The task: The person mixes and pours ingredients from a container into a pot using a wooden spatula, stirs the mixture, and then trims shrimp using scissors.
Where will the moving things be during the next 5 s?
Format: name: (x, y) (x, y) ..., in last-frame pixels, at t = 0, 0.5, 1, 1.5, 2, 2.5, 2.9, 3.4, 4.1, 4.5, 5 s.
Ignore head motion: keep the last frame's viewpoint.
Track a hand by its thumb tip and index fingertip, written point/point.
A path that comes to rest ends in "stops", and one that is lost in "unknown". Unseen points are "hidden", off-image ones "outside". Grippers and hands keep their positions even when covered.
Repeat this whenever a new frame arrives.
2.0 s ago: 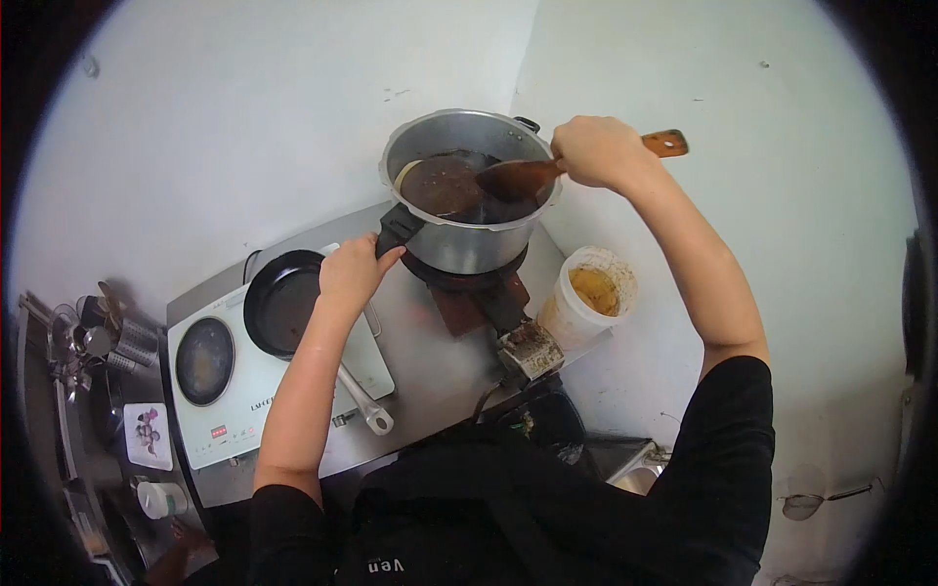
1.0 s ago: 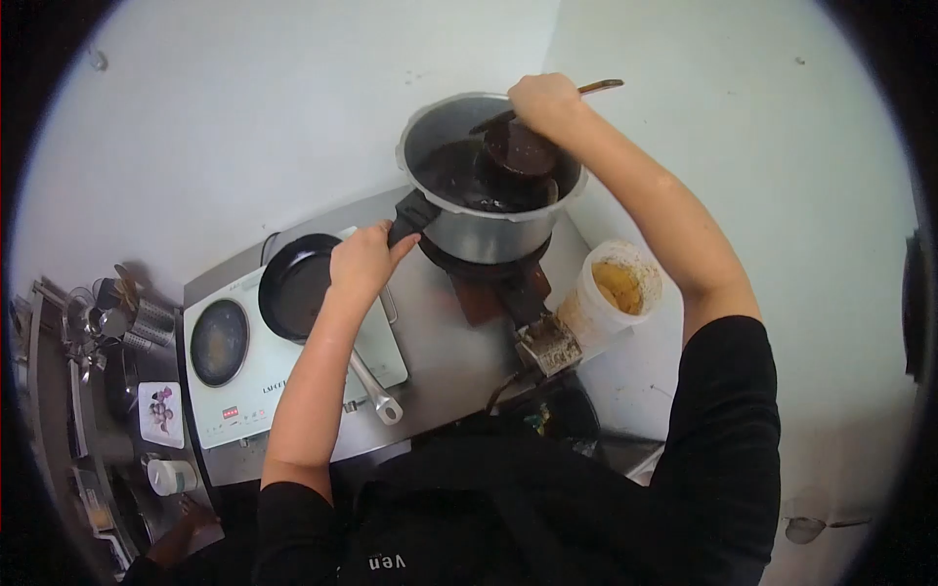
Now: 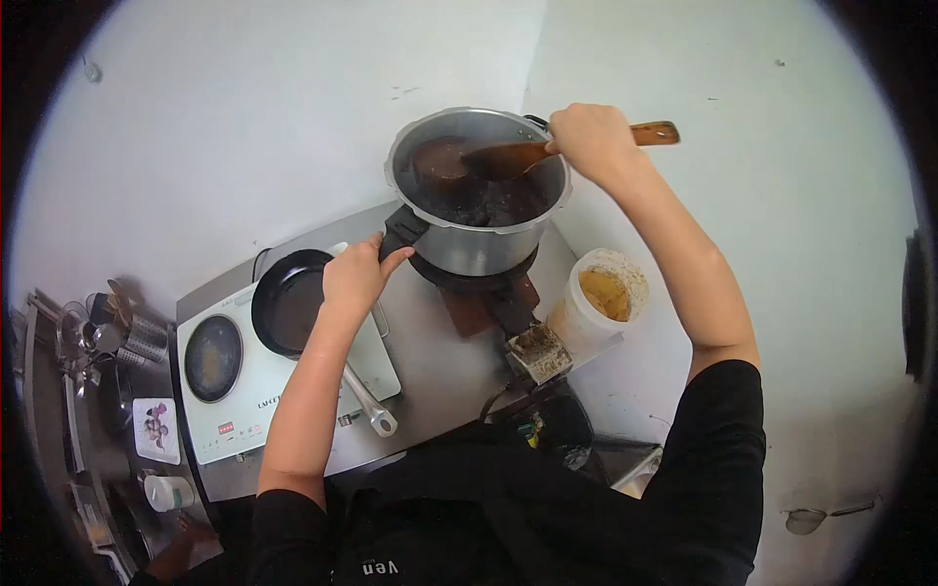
wooden spatula: (564, 146) (565, 147) (573, 154) (567, 192) (637, 261) (522, 218) (563, 230) (628, 258) (662, 290) (637, 297) (629, 328)
round dark brown block: (444, 164) (488, 167) (490, 171) (475, 182) (475, 182) (461, 186) stops
left hand: (410, 252)/(377, 238) (410, 252)/(376, 235) (409, 252)/(378, 237) (380, 253)/(333, 212) (329, 329)/(289, 295) (348, 376)/(306, 340) (363, 405)/(323, 378) (380, 415)/(336, 388) (340, 422)/(311, 402) (466, 396)/(475, 373) (550, 380)/(542, 373)
right hand: (567, 140)/(569, 141) (575, 151)/(575, 154) (574, 146)/(576, 150) (594, 227)/(591, 215) (645, 292)/(646, 280) (552, 234)/(549, 217) (587, 266)/(581, 242) (650, 297)/(647, 273) (688, 332)/(687, 314) (654, 286)/(655, 286) (621, 283)/(618, 277)

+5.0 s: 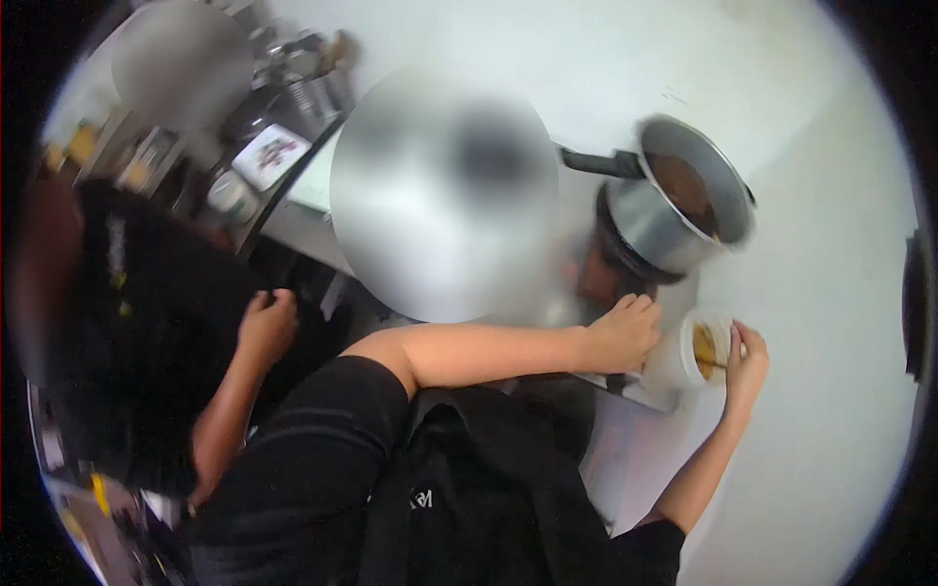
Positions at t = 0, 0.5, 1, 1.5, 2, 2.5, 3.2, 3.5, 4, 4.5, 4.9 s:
wooden spatula: (718, 365) (702, 427) hidden hidden hidden hidden hidden hidden hidden hidden hidden
left hand: (638, 351)/(637, 340) (386, 376)/(377, 370) (282, 512)/(282, 506) (271, 543)/(275, 545) outside outside outside outside outside unknown
right hand: (735, 331)/(734, 328) (480, 328)/(484, 323) (235, 522)/(235, 517) (231, 483)/(234, 480) (196, 537)/(196, 532) outside outside outside outside unknown

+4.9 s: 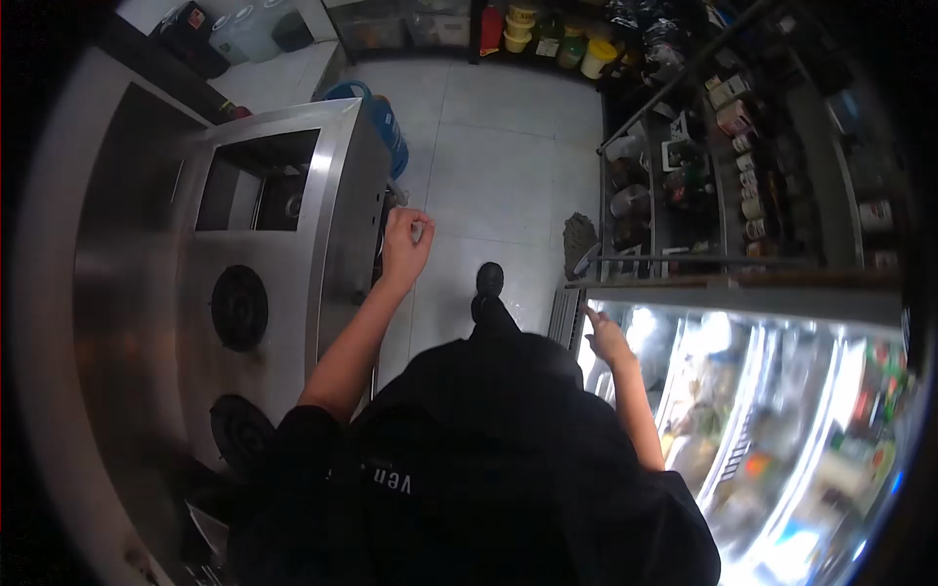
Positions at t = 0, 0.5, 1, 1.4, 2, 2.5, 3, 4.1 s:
left hand: (427, 225)/(418, 216) (370, 91)/(354, 91) (348, 11)/(330, 12) (321, 44)/(304, 50) outside (164, 8)/(157, 13) (125, 56)/(121, 63) (81, 111)/(78, 116)
right hand: (593, 332)/(584, 308) (517, 88)/(504, 86) (501, 24)/(497, 25) outside outside (177, 13)/(178, 15) (149, 36)/(147, 41) (85, 89)/(87, 90)

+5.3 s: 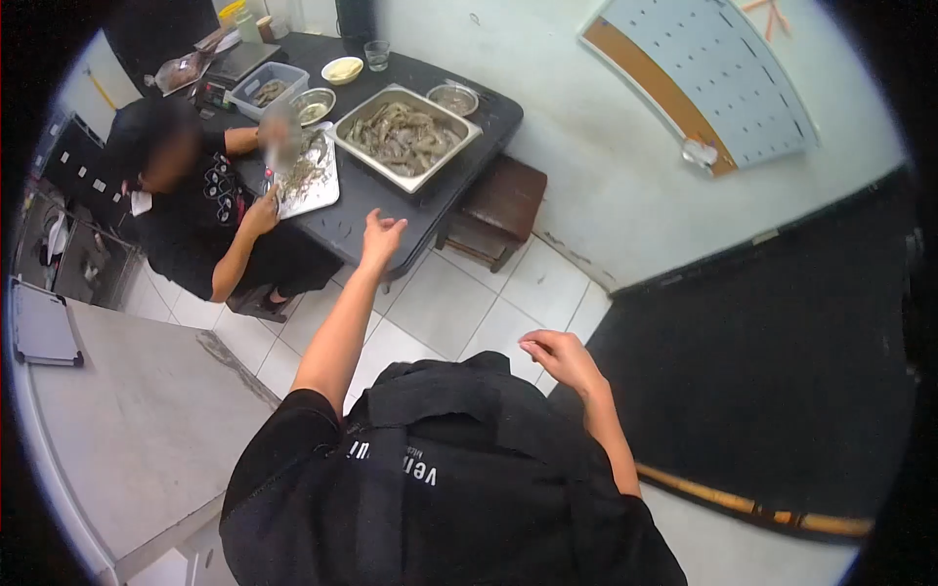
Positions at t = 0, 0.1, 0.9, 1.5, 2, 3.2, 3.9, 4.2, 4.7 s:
left hand: (399, 219)/(374, 211) (405, 188)/(377, 190) (357, 159)/(329, 160) (310, 154)/(282, 163) (316, 140)/(293, 145) (390, 176)/(380, 184) stops
right hand: (525, 342)/(526, 340) (558, 287)/(556, 289) (458, 112)/(451, 114) (486, 102)/(483, 105) (490, 92)/(485, 94) (473, 103)/(470, 107) (470, 115)/(468, 118) (490, 106)/(487, 107) (496, 99)/(494, 103)

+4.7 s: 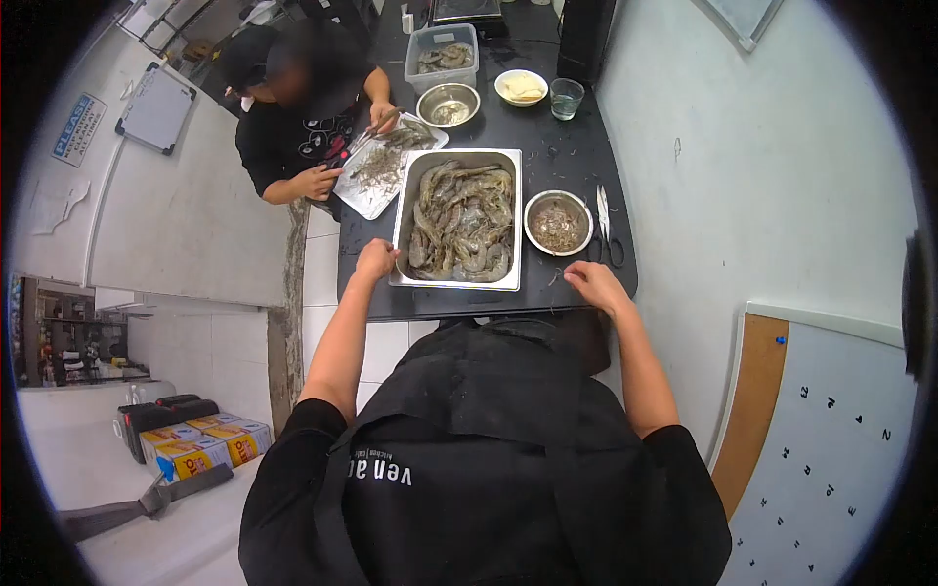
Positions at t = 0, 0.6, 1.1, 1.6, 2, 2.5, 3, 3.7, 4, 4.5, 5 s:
black scissors with red pivot: (344, 155) (344, 155) (344, 155) (344, 155) (344, 155) (344, 155) (344, 155) (344, 155) (344, 155) (431, 218) (447, 234)
left hand: (399, 253)/(392, 253) (398, 253)/(391, 254) (400, 252)/(393, 257) (358, 235)/(352, 231) (326, 203)/(323, 203) (318, 189)/(310, 179) (306, 211)/(289, 178) (369, 202)/(358, 181) (358, 207)/(343, 185) (413, 228)/(413, 210) (434, 233)/(431, 231)
right hand: (568, 277)/(570, 275) (588, 266)/(593, 268) (583, 268)/(588, 269) (569, 260)/(571, 260) (541, 247)/(545, 248) (488, 234)/(486, 231) (460, 255)/(461, 250) (443, 237)/(446, 241) (446, 250)/(454, 251) (475, 273)/(479, 268) (490, 277)/(495, 277)

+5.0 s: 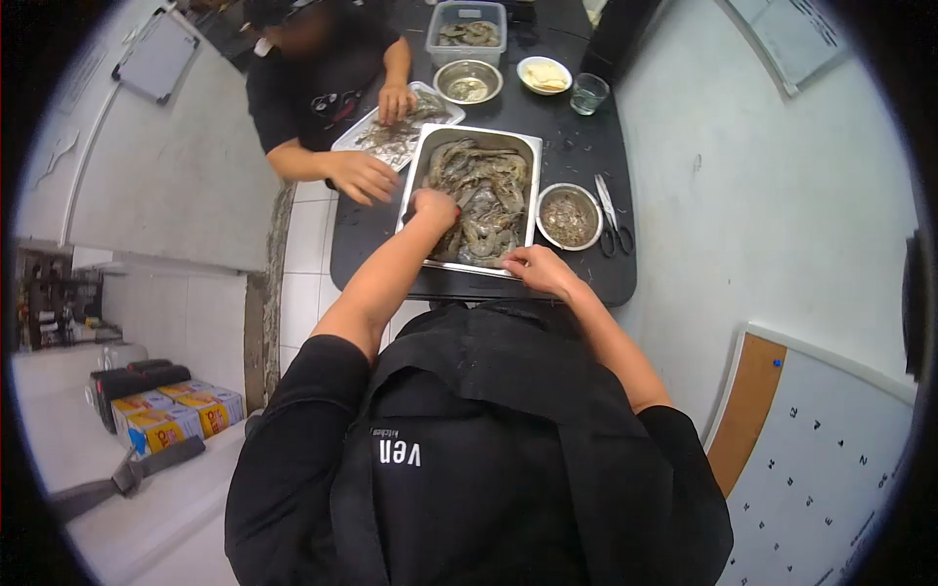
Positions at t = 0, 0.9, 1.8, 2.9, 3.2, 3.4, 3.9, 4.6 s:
black scissors with red pivot: (456, 214) (510, 200) (573, 278) (609, 232) (572, 232) (541, 237) (535, 234) (614, 232)
left hand: (444, 212)/(440, 209) (497, 225)/(497, 223) (513, 278)/(508, 255) (482, 307)/(479, 296) (491, 309)/(485, 299) (485, 297)/(481, 292) (395, 186)/(395, 184) (420, 229)/(410, 202)
right hand: (504, 265)/(507, 265) (505, 239)/(522, 224) (559, 309)/(563, 296) (586, 251)/(610, 248) (555, 258)/(579, 247) (536, 266)/(554, 251) (541, 270)/(551, 245) (588, 248)/(611, 251)

